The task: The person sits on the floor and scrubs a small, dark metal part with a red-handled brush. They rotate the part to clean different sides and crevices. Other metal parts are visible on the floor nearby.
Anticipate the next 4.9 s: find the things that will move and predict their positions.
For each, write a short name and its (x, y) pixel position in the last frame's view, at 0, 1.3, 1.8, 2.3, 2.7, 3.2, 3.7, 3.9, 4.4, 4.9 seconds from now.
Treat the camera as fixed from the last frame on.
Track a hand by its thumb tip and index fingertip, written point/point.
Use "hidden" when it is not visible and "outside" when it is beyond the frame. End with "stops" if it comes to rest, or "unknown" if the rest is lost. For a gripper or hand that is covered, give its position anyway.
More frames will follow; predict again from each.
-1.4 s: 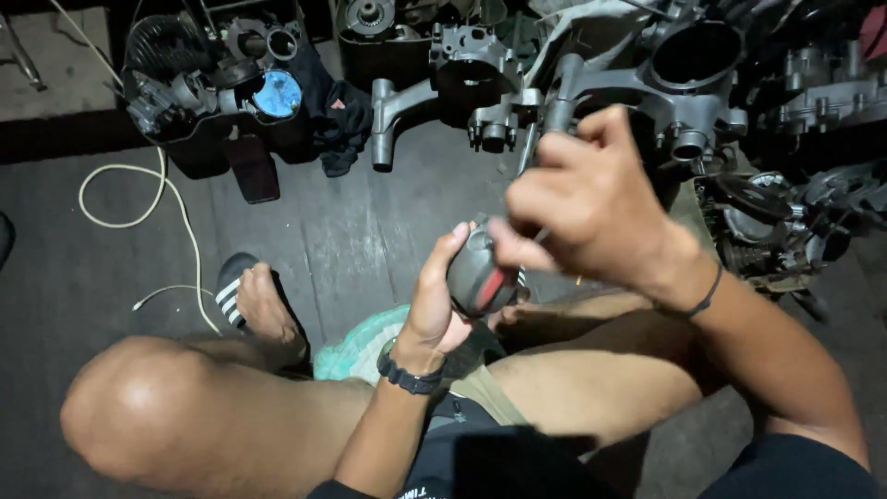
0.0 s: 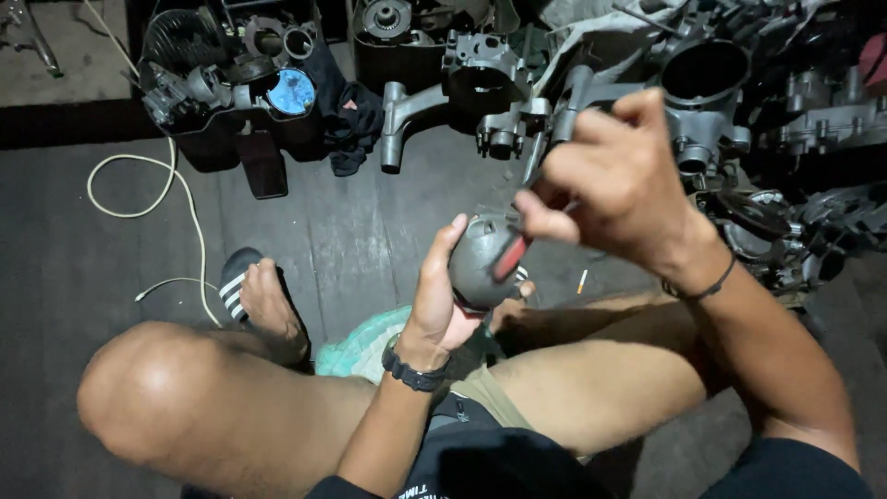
red-handled brush: (516, 251) (493, 302) (505, 280) (520, 252) (513, 260) (491, 311) (513, 271) (501, 295) (496, 301) (527, 234)
left hand: (457, 218)/(502, 221) (456, 219)/(494, 232) (453, 221)/(499, 232) (454, 221)/(502, 226) (455, 221)/(504, 231) (458, 225)/(487, 234) (458, 223)/(507, 236) (461, 225)/(504, 240) (456, 221)/(484, 232) (456, 219)/(510, 227)
right hand: (520, 188)/(566, 200) (490, 234)/(530, 241) (513, 202)/(549, 221) (532, 181)/(573, 200) (519, 191)/(563, 206) (478, 238)/(527, 248) (518, 192)/(563, 217) (504, 222)/(549, 236) (489, 230)/(535, 238) (532, 164)/(581, 186)

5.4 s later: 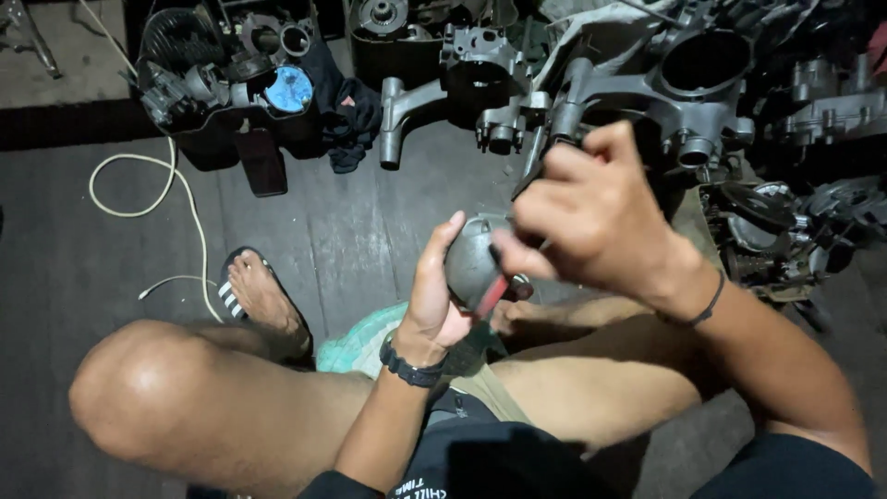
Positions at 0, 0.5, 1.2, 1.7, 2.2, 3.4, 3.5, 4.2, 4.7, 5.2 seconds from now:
small domed gray metal cover: (474, 262) (473, 259) (471, 255) (481, 262) (473, 272) (479, 263) (481, 264) (472, 256) (475, 250) (474, 244)
red-handled brush: (499, 287) (510, 256) (492, 294) (529, 227) (505, 292) (530, 222) (517, 245) (488, 291) (502, 259) (525, 205)
left hand: (454, 218)/(500, 230) (449, 214)/(506, 225) (453, 216)/(486, 226) (449, 222)/(495, 207) (455, 236)/(490, 246) (456, 223)/(493, 220) (458, 229)/(494, 214) (446, 227)/(469, 205) (443, 223)/(464, 199) (445, 219)/(470, 217)
right hand: (496, 219)/(538, 226) (516, 182)/(561, 202) (484, 222)/(528, 231) (535, 163)/(576, 179) (499, 216)/(540, 229) (544, 149)/(590, 182) (525, 178)/(575, 206) (489, 216)/(537, 236) (508, 187)/(556, 208) (543, 137)/(588, 169)

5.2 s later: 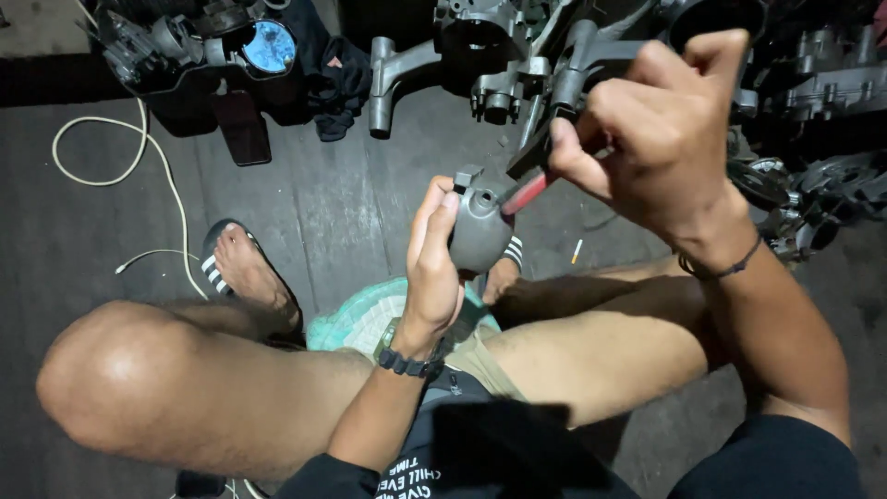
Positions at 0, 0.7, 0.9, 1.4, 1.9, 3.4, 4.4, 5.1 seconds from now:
small domed gray metal cover: (480, 226) (475, 216) (470, 209) (456, 206) (453, 212) (453, 201) (461, 212) (466, 219)
red-handled brush: (535, 186) (498, 241) (515, 184) (497, 229) (497, 185) (498, 217) (513, 207) (521, 161)
left hand: (449, 199)/(476, 197) (450, 193)/(471, 186) (444, 192)/(459, 179) (430, 194)/(438, 178) (423, 193)/(434, 182) (438, 203)/(436, 177) (441, 204)/(453, 189) (438, 208)/(452, 194)
right hand: (558, 113)/(605, 149) (503, 174)/(541, 189) (517, 146)/(578, 145) (532, 227)/(528, 216) (527, 185)/(522, 168) (532, 218)/(524, 203) (547, 203)/(537, 194) (553, 151)/(551, 145)

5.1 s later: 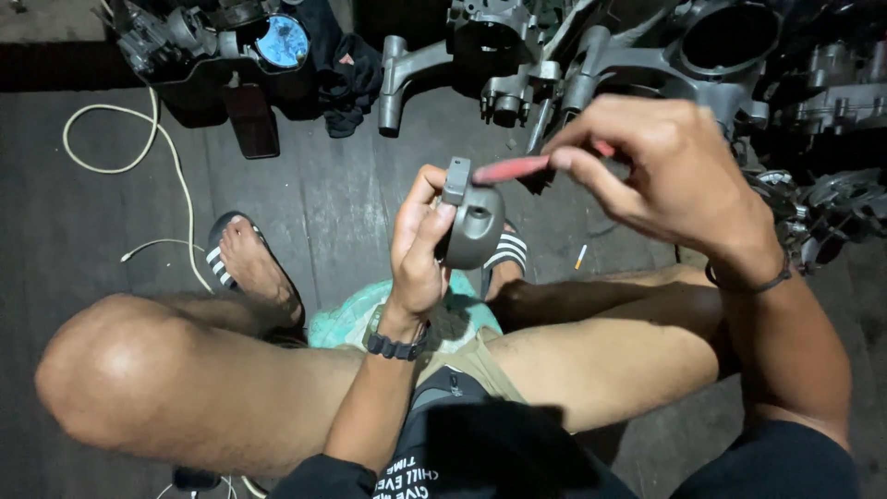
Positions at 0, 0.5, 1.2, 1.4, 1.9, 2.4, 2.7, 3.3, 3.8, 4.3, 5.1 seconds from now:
small domed gray metal cover: (474, 220) (479, 232) (482, 248) (487, 247) (482, 249) (484, 253) (484, 252) (487, 250) (486, 250) (481, 238) (468, 223)
red-handled brush: (531, 165) (512, 203) (522, 187) (501, 221) (516, 206) (528, 193) (528, 199) (537, 189) (555, 221) (542, 199) (503, 222)
left hand: (446, 209)/(461, 196) (453, 221)/(477, 203) (457, 231)/(477, 224) (462, 227)/(483, 226) (456, 229)/(482, 220) (459, 229)/(476, 229) (458, 228)/(483, 223) (461, 231)/(478, 228) (467, 234)/(491, 225) (452, 216)/(476, 210) (437, 199)/(472, 171)
right hand: (563, 156)/(561, 150) (531, 188)/(540, 186) (543, 167)/(553, 166) (521, 203)/(534, 195) (535, 189)/(552, 185) (552, 183)/(561, 178) (549, 186)/(564, 184) (559, 175)/(570, 176) (581, 209)/(588, 206) (567, 189)/(579, 188) (525, 205)/(542, 193)

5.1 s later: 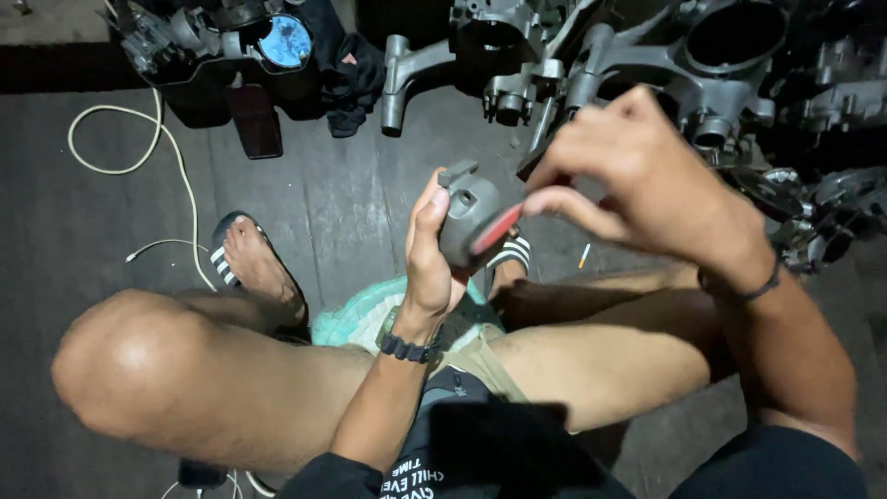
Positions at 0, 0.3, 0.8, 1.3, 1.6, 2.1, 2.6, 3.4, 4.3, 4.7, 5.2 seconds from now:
small domed gray metal cover: (471, 220) (476, 221) (479, 231) (477, 228) (475, 228) (479, 225) (479, 229) (486, 235) (488, 237) (496, 250) (480, 239)
red-handled brush: (507, 219) (495, 244) (516, 224) (524, 212) (516, 227) (501, 268) (531, 218) (513, 248) (506, 271) (531, 220) (491, 285)
left hand: (441, 197)/(476, 169) (450, 197)/(483, 174) (452, 202)/(488, 184) (445, 194)/(483, 182) (443, 190)/(482, 188) (450, 186)/(484, 196) (452, 185)/(495, 186) (465, 191)/(498, 199) (474, 197)/(508, 210) (477, 198)/(522, 216) (473, 195)/(497, 211)
right hand: (529, 202)/(546, 191) (511, 231)/(540, 207) (516, 227)/(560, 198) (530, 209)/(572, 182) (515, 229)/(567, 190) (498, 256)/(544, 223) (531, 208)/(582, 173) (518, 245)/(559, 199) (516, 260)/(545, 234) (552, 166)/(579, 181) (491, 217)/(539, 232)

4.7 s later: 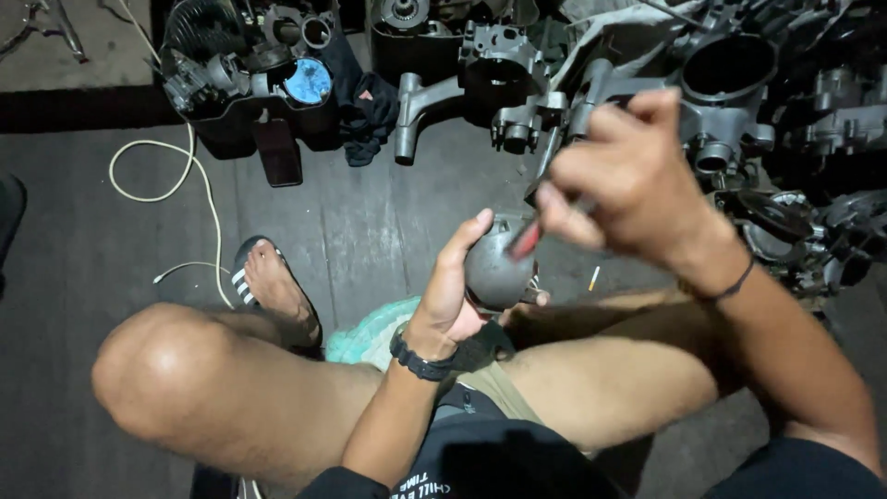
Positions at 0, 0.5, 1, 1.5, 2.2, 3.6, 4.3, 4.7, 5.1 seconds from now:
small domed gray metal cover: (499, 265) (483, 254) (493, 261) (486, 261) (481, 259) (484, 255) (485, 253) (485, 245) (482, 244)
red-handled brush: (531, 236) (493, 298) (529, 230) (503, 297) (525, 226) (501, 287) (510, 266) (517, 250) (490, 286)
left hand: (480, 216)/(524, 232) (475, 212)/(499, 228) (473, 210)/(523, 227) (478, 219)/(521, 245) (452, 210)/(509, 226) (466, 217)/(498, 214) (462, 222)/(483, 196) (466, 223)/(467, 199) (470, 220)/(478, 222)
right hand: (548, 184)/(575, 197) (491, 233)/(538, 246) (541, 161)/(585, 188) (506, 228)/(550, 248) (524, 227)/(550, 203) (501, 283)/(538, 256) (515, 260)/(555, 232) (513, 251)/(570, 224) (484, 279)/(533, 251)

